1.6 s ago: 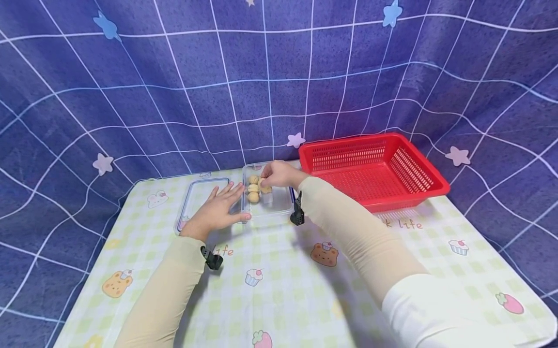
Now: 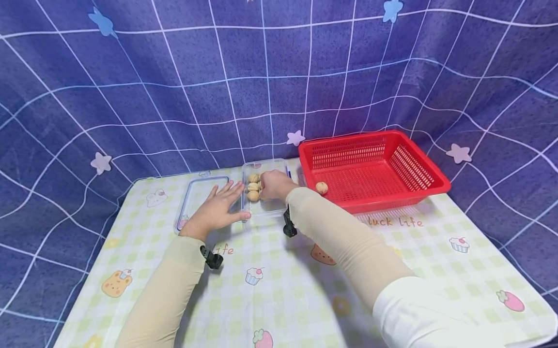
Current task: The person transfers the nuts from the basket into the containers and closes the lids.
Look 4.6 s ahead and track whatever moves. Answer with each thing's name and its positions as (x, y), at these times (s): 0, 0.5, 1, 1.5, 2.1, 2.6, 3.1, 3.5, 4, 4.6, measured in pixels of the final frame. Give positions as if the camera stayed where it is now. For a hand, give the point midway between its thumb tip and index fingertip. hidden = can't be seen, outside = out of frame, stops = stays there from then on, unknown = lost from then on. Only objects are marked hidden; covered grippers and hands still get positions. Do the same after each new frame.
tan walnut: (322, 188) (322, 188) (322, 188) (322, 188) (322, 188) (322, 188) (321, 187) (320, 182) (319, 175) (313, 158)
right hand: (259, 193) (251, 183) (262, 159) (297, 154) (311, 169) (312, 184) (316, 190) (315, 185) (314, 177) (308, 160)

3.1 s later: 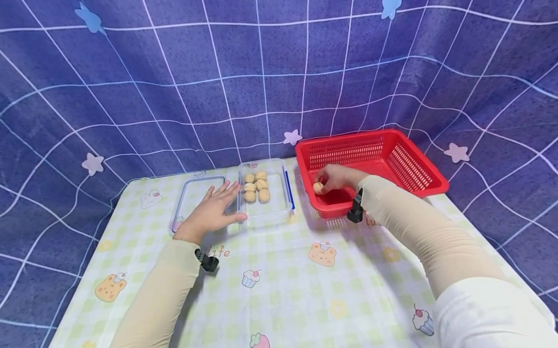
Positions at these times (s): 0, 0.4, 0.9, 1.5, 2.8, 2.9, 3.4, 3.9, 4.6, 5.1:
tan walnut: (318, 188) (317, 183) (316, 175) (310, 158) (263, 169) (261, 172) (253, 190) (251, 205) (249, 208) hidden
left hand: (237, 200) (237, 200) (238, 200) (238, 200) (238, 200) (238, 200) (238, 200) (238, 200) (236, 199) (178, 173)
right hand: (313, 191) (313, 185) (312, 177) (305, 160) (258, 171) (257, 174) (251, 194) (249, 207) (247, 210) (221, 178)

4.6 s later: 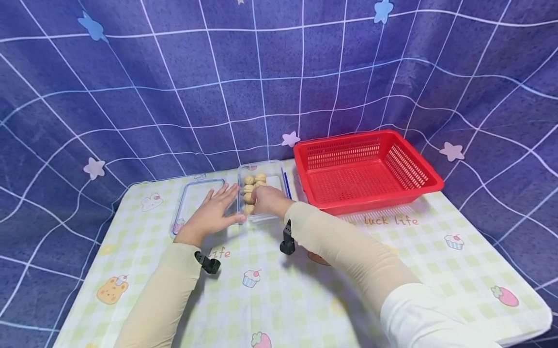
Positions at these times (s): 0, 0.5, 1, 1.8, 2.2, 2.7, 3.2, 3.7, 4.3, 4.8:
clear plastic lid with blue rim: (199, 205) (199, 205) (199, 205) (199, 205) (196, 201) (201, 184) (215, 174) (235, 172) (256, 168) (249, 156)
left hand: (235, 200) (179, 175) (150, 184) (162, 199) (163, 201) (163, 188) (177, 178) (199, 171) (219, 163) (216, 157)
right hand: (246, 210) (221, 180) (212, 173) (210, 183) (211, 179) (222, 177) (238, 168) (257, 165) (275, 158) (277, 151)

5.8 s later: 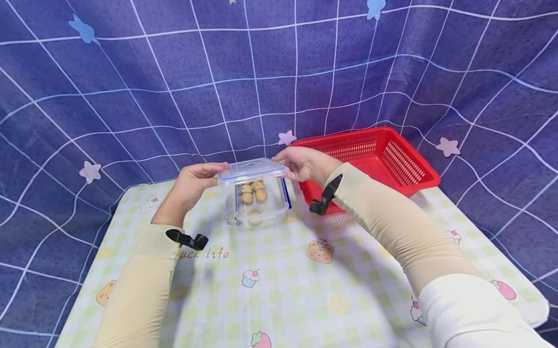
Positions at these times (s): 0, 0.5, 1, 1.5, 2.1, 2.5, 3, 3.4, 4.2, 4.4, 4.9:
clear plastic lid with blue rim: (253, 170) (251, 165) (250, 169) (250, 171) (252, 180) (256, 186) stops
left hand: (217, 175) (210, 165) (214, 169) (215, 173) (218, 175) (223, 181) (227, 182) (230, 183) (219, 185) stops
right hand: (266, 163) (266, 158) (263, 159) (264, 160) (267, 169) (271, 175) (273, 178) (273, 178) (279, 178) stops

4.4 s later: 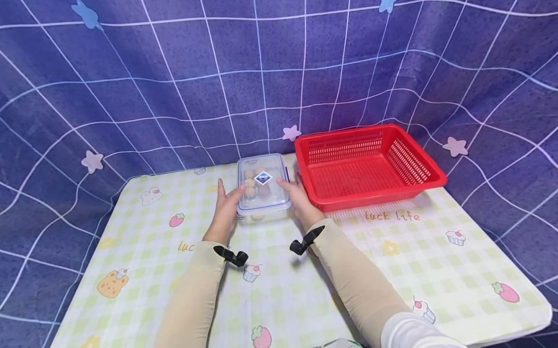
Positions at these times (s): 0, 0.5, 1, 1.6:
left hand: (225, 182) (226, 179) (229, 179) (237, 179)

